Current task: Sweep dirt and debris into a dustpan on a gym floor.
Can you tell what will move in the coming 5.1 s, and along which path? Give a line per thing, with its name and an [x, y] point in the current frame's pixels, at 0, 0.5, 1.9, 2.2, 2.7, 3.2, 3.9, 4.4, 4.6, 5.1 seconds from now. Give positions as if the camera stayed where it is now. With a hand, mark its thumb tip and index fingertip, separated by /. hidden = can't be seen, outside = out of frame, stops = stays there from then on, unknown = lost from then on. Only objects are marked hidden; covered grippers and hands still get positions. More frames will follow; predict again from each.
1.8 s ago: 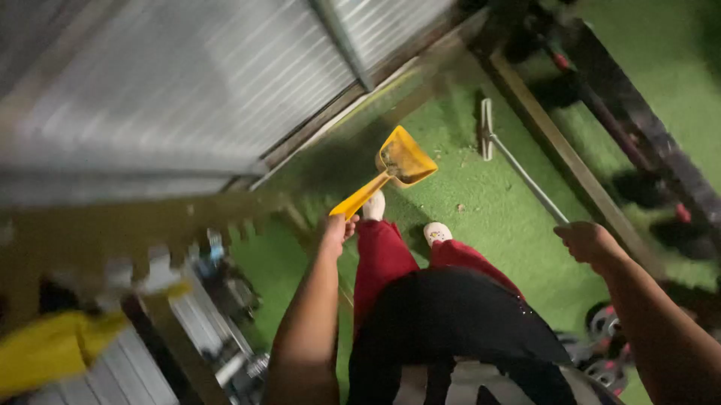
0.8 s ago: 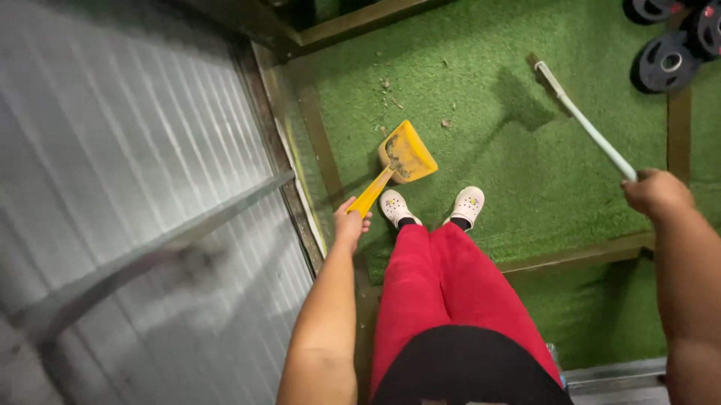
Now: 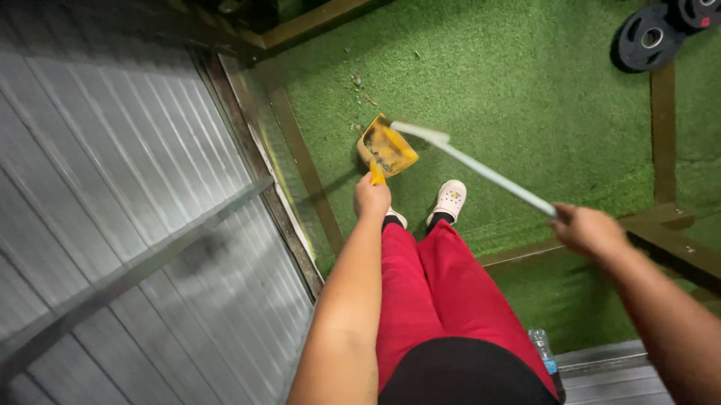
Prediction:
yellow long-handled dustpan: [384, 151] [390, 152] [350, 192] [345, 196] [327, 182] [328, 171] [327, 172] [327, 172] [323, 176] [317, 178]
white broom with pale blue handle: [462, 158] [453, 137] [456, 178] [400, 201] [403, 136] [366, 164] [350, 153] [363, 153] [350, 154] [342, 169]
left hand: [378, 181]/[374, 173] [375, 188]/[365, 177] [345, 228]/[338, 217] [334, 237]/[325, 223] [317, 237]/[308, 223] [327, 206]/[315, 199] [330, 210]/[316, 203] [330, 207]/[318, 201] [326, 213]/[316, 205] [321, 210]/[314, 204]
right hand: [551, 224]/[554, 205] [498, 193]/[502, 193] [509, 252]/[520, 247] [445, 265]/[448, 261] [476, 198]/[481, 177] [442, 191]/[441, 180] [443, 166]/[441, 153] [446, 178]/[445, 165] [449, 176]/[445, 159] [430, 178]/[425, 163]

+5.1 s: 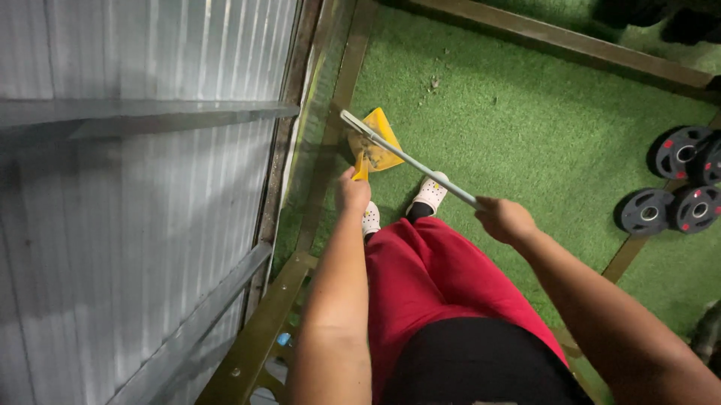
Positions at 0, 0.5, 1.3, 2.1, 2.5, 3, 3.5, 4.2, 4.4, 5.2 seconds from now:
yellow long-handled dustpan: [373, 147] [373, 149] [373, 151] [367, 137] [366, 137] [369, 136] [374, 136] [402, 89] stops
white broom with pale blue handle: [403, 156] [404, 151] [427, 153] [425, 58] [398, 120] [400, 78] [465, 127] [491, 128] stops
left hand: [358, 177]/[352, 168] [358, 179]/[353, 169] [357, 181]/[350, 171] [352, 174]/[351, 169] [355, 177]/[344, 164] [353, 180]/[341, 168] [335, 187]/[328, 170] [369, 125]/[364, 107] [355, 113]/[352, 98] [375, 101]/[376, 99]
right hand: [477, 217]/[478, 201] [471, 210]/[472, 194] [487, 224]/[489, 207] [495, 107]/[486, 91] [464, 151]/[457, 141] [451, 133]/[442, 118] [544, 211]/[551, 196] [505, 208]/[512, 200] [513, 236]/[526, 227] [503, 227]/[515, 217]

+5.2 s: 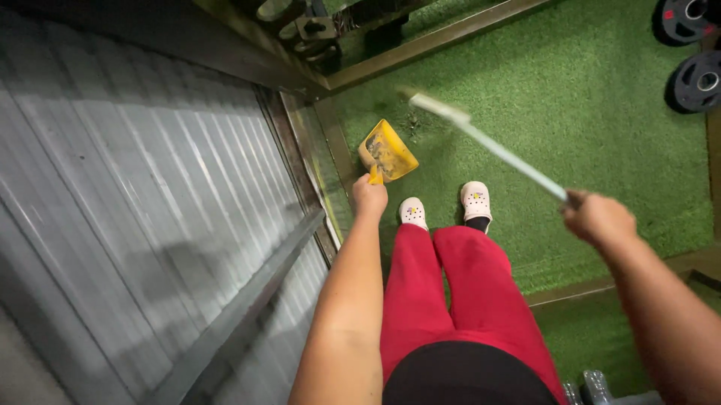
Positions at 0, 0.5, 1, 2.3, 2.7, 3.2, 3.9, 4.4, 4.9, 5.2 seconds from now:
white broom with pale blue handle: [484, 141] [444, 157] [492, 129] [472, 108] [452, 158] [431, 162] [424, 162] [497, 92] [435, 147] [472, 103]
left hand: [375, 180]/[375, 177] [380, 178]/[377, 173] [380, 181]/[378, 174] [376, 182]/[373, 174] [369, 184]/[364, 177] [380, 182]/[374, 173] [378, 186]/[373, 176] [348, 196]/[340, 183] [361, 187]/[353, 175] [361, 188]/[353, 176]
right hand: [559, 212]/[564, 195] [504, 217]/[503, 210] [521, 193]/[525, 188] [519, 159]/[526, 170] [541, 210]/[537, 203] [486, 222]/[486, 219] [471, 224]/[476, 217] [541, 157]/[540, 150] [521, 192]/[518, 182] [510, 158]/[514, 160]

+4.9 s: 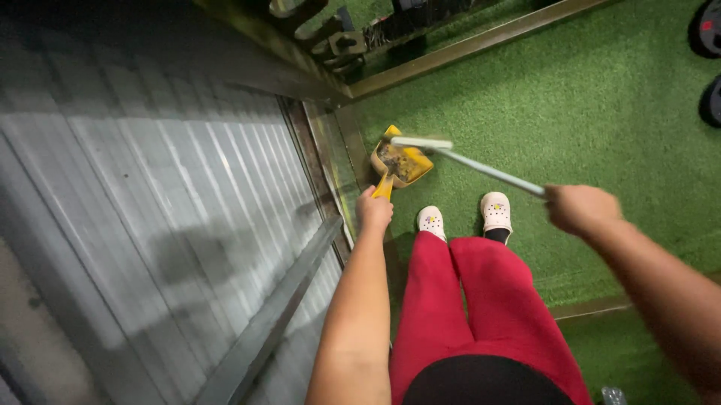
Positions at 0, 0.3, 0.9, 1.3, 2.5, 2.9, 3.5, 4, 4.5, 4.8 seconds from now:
yellow long-handled dustpan: [398, 162] [399, 161] [395, 162] [394, 164] [397, 165] [399, 165] [409, 173] stops
white broom with pale blue handle: [462, 160] [501, 115] [509, 100] [439, 147] [527, 149] [468, 183] [488, 192] [552, 195] [459, 178] [557, 193]
left hand: [383, 197]/[375, 184] [383, 198]/[375, 185] [382, 200]/[373, 188] [379, 201]/[371, 188] [377, 207]/[367, 192] [382, 201]/[372, 185] [399, 210]/[394, 198] [396, 203]/[391, 191] stops
right hand: [551, 209]/[548, 198] [540, 173]/[544, 174] [549, 161]/[552, 155] [485, 185]/[493, 201] [554, 210]/[561, 205] [553, 245]/[560, 229] [513, 267]/[520, 264] [561, 270]/[569, 265] [525, 278]/[530, 270] [618, 301]/[626, 293]

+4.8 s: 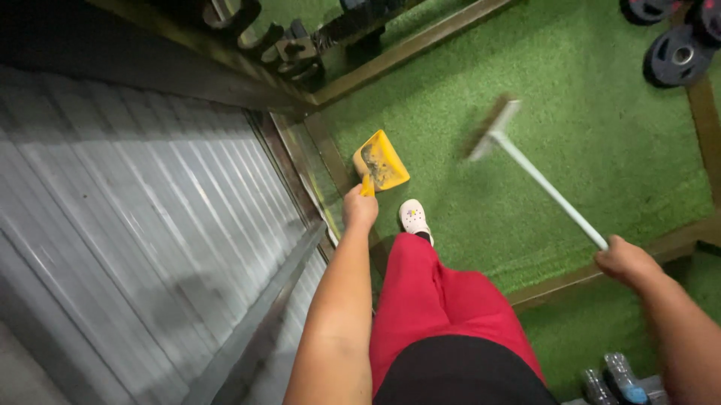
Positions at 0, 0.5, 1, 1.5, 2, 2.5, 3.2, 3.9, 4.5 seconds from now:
white broom with pale blue handle: [526, 164] [432, 178] [442, 175] [500, 147] [431, 152] [431, 147] [459, 99] [441, 121] [396, 169]
left hand: [367, 192]/[363, 185] [368, 194]/[363, 184] [370, 195]/[367, 184] [369, 195]/[365, 184] [364, 190]/[354, 179] [361, 179]/[352, 176] [372, 192]/[361, 186] [353, 202]/[346, 195] [374, 194]/[364, 191]
right hand: [597, 258]/[605, 250] [489, 252]/[490, 238] [474, 247]/[479, 238] [520, 223]/[524, 214] [485, 228]/[485, 219] [458, 210]/[456, 217] [451, 183]/[455, 189] [531, 169]/[531, 167] [483, 190]/[472, 178]

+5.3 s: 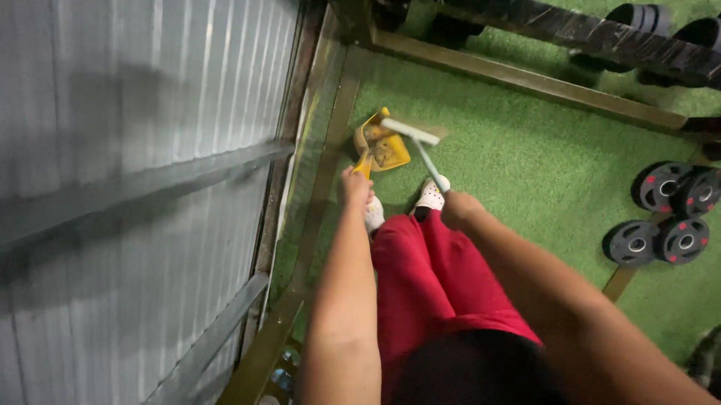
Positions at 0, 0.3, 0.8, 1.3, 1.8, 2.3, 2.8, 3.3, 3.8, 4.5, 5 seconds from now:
yellow long-handled dustpan: [380, 144] [370, 155] [355, 184] [356, 185] [349, 186] [342, 192] [338, 200] [336, 195] [335, 196] [343, 196] [336, 208]
white broom with pale blue handle: [422, 151] [475, 146] [420, 150] [415, 123] [395, 126] [413, 150] [388, 182] [433, 147] [471, 142] [461, 160] [369, 211]
left hand: [357, 173]/[356, 166] [329, 210]/[328, 199] [354, 226]/[358, 223] [349, 219]/[358, 225] [349, 221]/[355, 223] [351, 215]/[357, 219] [350, 219]/[357, 223] [348, 218]/[354, 221] [350, 216]/[356, 219] [328, 239]/[333, 240] [337, 236]/[339, 239]
right hand: [454, 212]/[454, 209] [554, 204]/[540, 214] [439, 211]/[445, 207] [470, 201]/[472, 181] [435, 177]/[437, 169] [484, 207]/[477, 186] [447, 227]/[443, 210] [459, 187]/[464, 194] [511, 204]/[513, 194] [549, 244]/[544, 231] [412, 271]/[413, 263]

